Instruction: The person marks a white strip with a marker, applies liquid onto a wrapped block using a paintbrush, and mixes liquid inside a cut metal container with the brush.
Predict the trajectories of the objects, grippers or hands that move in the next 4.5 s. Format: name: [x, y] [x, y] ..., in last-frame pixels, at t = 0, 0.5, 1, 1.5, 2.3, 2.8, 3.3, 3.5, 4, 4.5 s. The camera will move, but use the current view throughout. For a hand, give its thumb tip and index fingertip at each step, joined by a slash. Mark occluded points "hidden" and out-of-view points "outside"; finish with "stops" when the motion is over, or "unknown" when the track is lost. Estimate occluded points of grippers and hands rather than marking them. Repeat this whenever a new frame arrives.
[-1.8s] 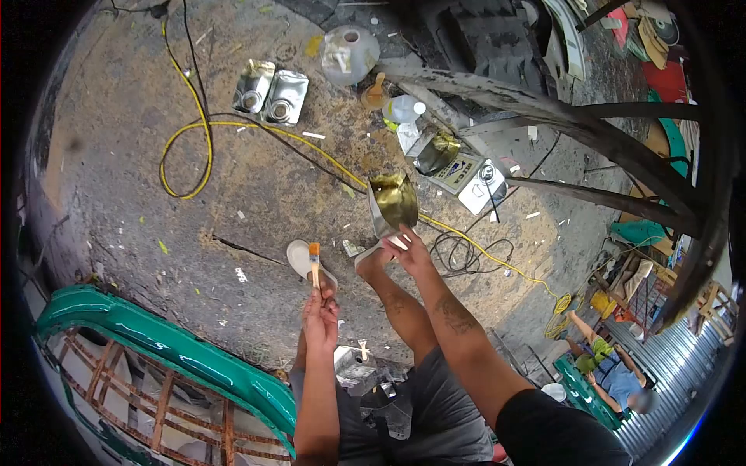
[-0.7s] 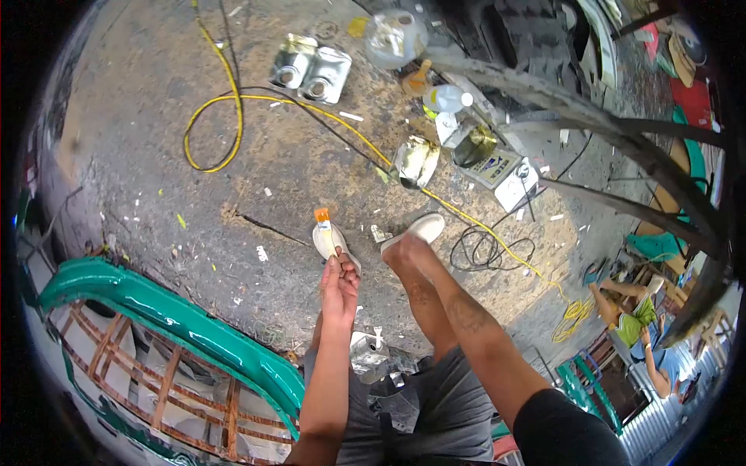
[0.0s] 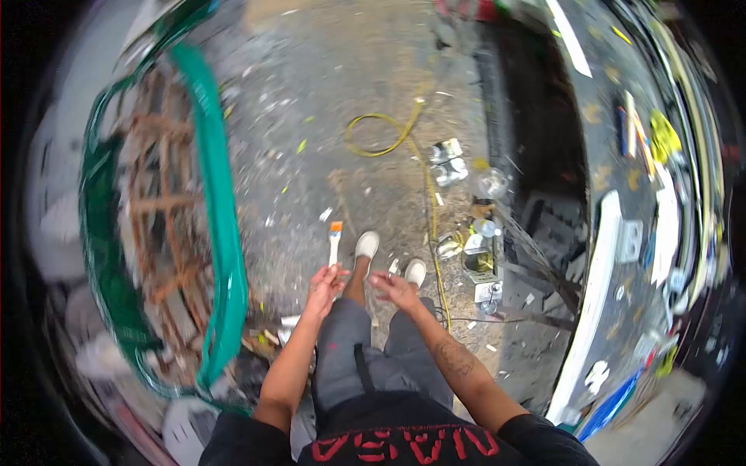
orange-bristled paintbrush: [335, 242] [331, 329] [264, 347] [243, 370] [265, 396] [330, 398] [378, 377] [386, 356] [420, 339] [447, 320]
left hand: [333, 266]/[339, 263] [341, 354]/[349, 346] [337, 404]/[352, 404] [333, 394]/[345, 390] [322, 293]/[324, 285] [276, 244]/[281, 238] [358, 93]/[355, 100] [398, 33]/[393, 41] outside outside
right hand: [375, 279]/[372, 275] [344, 343]/[347, 344] [272, 351]/[285, 349] [242, 369]/[252, 366] [257, 392]/[258, 383] [319, 399]/[316, 390] [374, 364]/[372, 360] [386, 336]/[388, 335] [434, 327]/[422, 326] [467, 314]/[467, 303]

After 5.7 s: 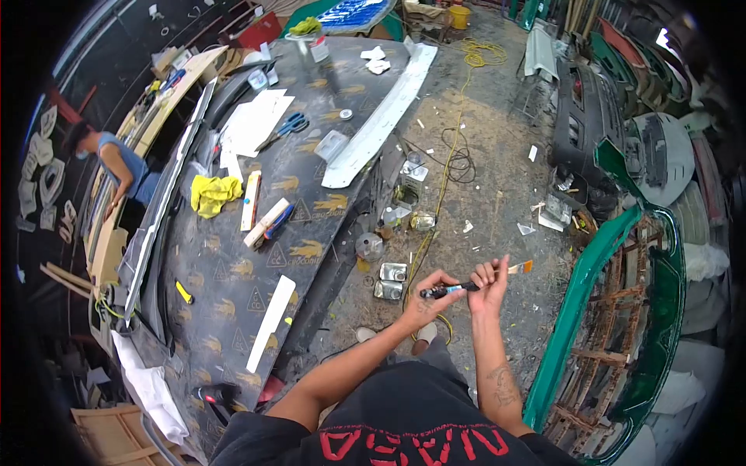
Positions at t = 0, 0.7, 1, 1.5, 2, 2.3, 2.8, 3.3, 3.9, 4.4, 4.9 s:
orange-bristled paintbrush: [516, 269] [567, 282] [578, 292] [400, 285] [318, 293] [306, 294] [307, 298] [312, 302] [420, 347] [480, 350] [426, 303]
black marker: [443, 291] [420, 278] [293, 304] [256, 319] [265, 326] [268, 327] [270, 328] [256, 326] [306, 312] [294, 291] [233, 366]
black marker cap: [472, 285] [530, 282] [539, 301] [375, 320] [304, 330] [295, 330] [292, 331] [298, 334] [376, 373] [391, 359] [405, 345]
left hand: [461, 292]/[454, 287] [427, 270]/[432, 276] [303, 296]/[306, 290] [247, 317]/[245, 309] [253, 320]/[253, 318] [256, 320]/[256, 318] [257, 322]/[257, 320] [246, 321]/[247, 321] [322, 341]/[322, 337] [320, 317]/[321, 309] [231, 373]/[227, 369]
right hand: [510, 259]/[497, 264] [567, 265]/[552, 274] [575, 278]/[562, 287] [386, 282]/[385, 294] [300, 297]/[309, 298] [288, 302]/[302, 308] [286, 302]/[298, 309] [292, 304]/[305, 308] [394, 345]/[397, 343] [459, 351]/[456, 346] [411, 308]/[405, 309]

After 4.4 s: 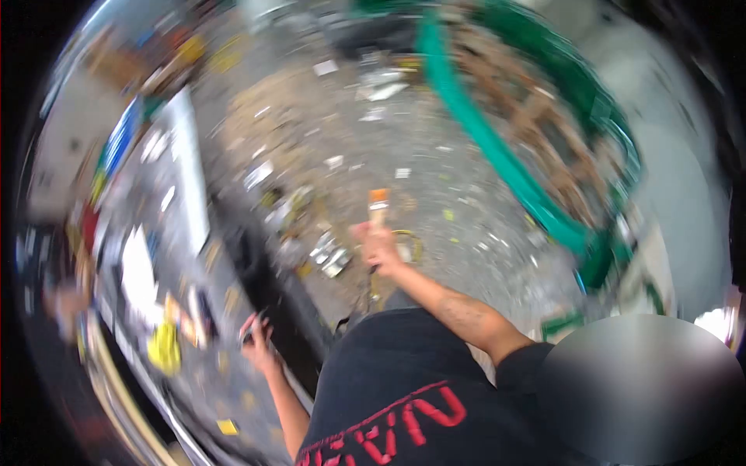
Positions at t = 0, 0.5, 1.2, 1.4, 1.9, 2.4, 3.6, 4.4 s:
orange-bristled paintbrush: [378, 211] [303, 230] [316, 268] [310, 273] [315, 276] [322, 276] [325, 279] [330, 272]
black marker: [253, 332] [283, 439] [299, 428] stops
black marker cap: [334, 294] [332, 274] [341, 310] [339, 312] [344, 315] [348, 315] [350, 319] [354, 315]
left hand: [255, 321]/[254, 317] [282, 431]/[279, 432] [298, 421]/[298, 422] stops
right hand: [361, 230]/[360, 230] [299, 246]/[302, 252] [309, 276]/[313, 279] [304, 281]/[308, 283] [308, 284]/[313, 285] [314, 284]/[318, 284] [318, 287]/[323, 288] [323, 283]/[328, 284]

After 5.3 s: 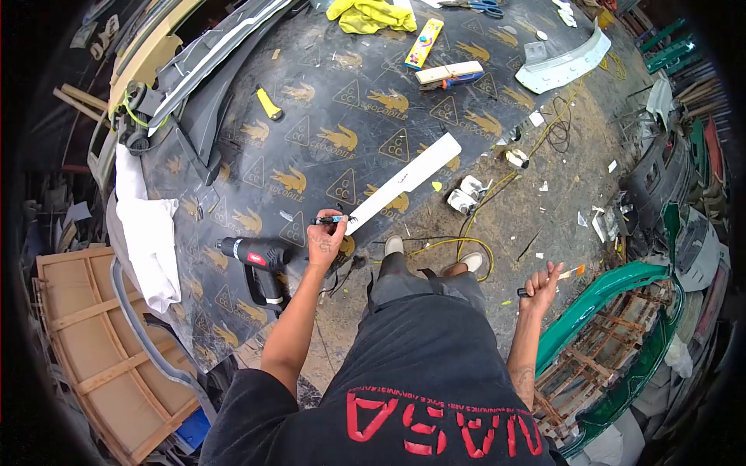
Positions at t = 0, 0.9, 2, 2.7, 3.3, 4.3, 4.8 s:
orange-bristled paintbrush: hidden [567, 274] hidden [571, 274] [593, 284] [621, 246] [601, 233]
black marker: [333, 219] [333, 218] [329, 215] [333, 216] [537, 277] [578, 211] [395, 125]
black marker cap: hidden [520, 293] hidden [524, 293] [554, 288] hidden hidden
left hand: [345, 219]/[340, 217] [344, 218]/[340, 218] [343, 216]/[339, 219] [343, 215]/[339, 217] [547, 286]/[556, 278] [583, 219]/[578, 216] [396, 129]/[375, 130]

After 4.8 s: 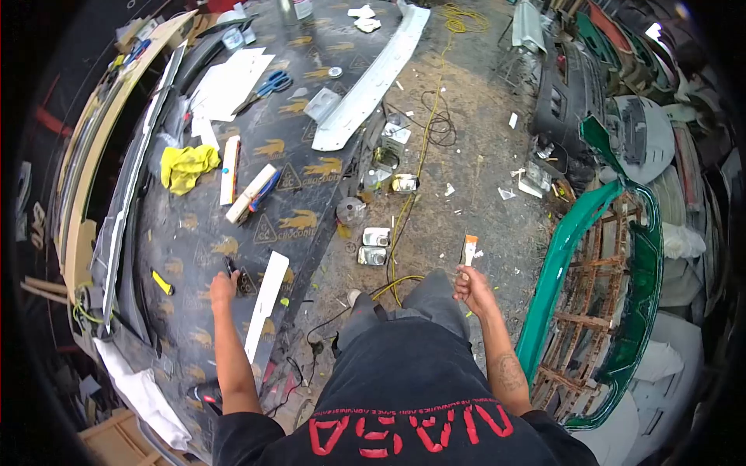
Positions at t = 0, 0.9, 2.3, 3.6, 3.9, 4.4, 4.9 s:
orange-bristled paintbrush: [469, 253] [506, 153] [479, 162] [556, 190] [543, 189] [544, 176] [539, 176]
black marker: [232, 270] [259, 231] hidden hidden hidden hidden hidden
worn brown-bristled paintbrush: [518, 172] [518, 172] [518, 172] [518, 172] [518, 172] [521, 171] [526, 155]
left hand: [235, 272]/[224, 280] [428, 233]/[421, 238] [432, 205]/[433, 210] [540, 184]/[537, 188] [516, 169]/[514, 169] [521, 173]/[517, 172] [528, 156]/[525, 157]
right hand: [463, 265]/[462, 273] [512, 159]/[512, 165] [482, 165]/[479, 173] [555, 188]/[549, 190] [544, 191]/[540, 194] [546, 179]/[546, 180] [543, 179]/[541, 179]

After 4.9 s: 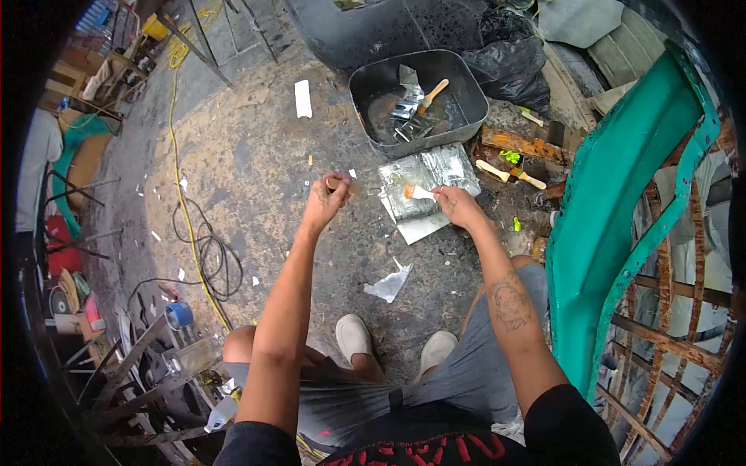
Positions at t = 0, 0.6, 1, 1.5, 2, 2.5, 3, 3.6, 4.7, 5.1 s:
worn brown-bristled paintbrush: [343, 186] [381, 193] [394, 179] [402, 191] [395, 191] [400, 198] [398, 203] [392, 194] [367, 193] [350, 212]
left hand: [348, 187]/[348, 191] [382, 187]/[380, 190] [395, 175]/[390, 180] [399, 181]/[391, 186] [398, 180]/[390, 185] [404, 187]/[397, 195] [404, 194]/[398, 201] [396, 185]/[391, 190] [353, 192]/[359, 195] [342, 209]/[347, 213]
right hand: [438, 195]/[435, 194] [435, 193]/[433, 193] [433, 196]/[433, 196] [432, 202]/[434, 199] [431, 200]/[432, 199] [430, 202]/[429, 199] [428, 203]/[430, 202] [428, 208]/[430, 201] [435, 191]/[437, 190] [438, 188]/[440, 190]

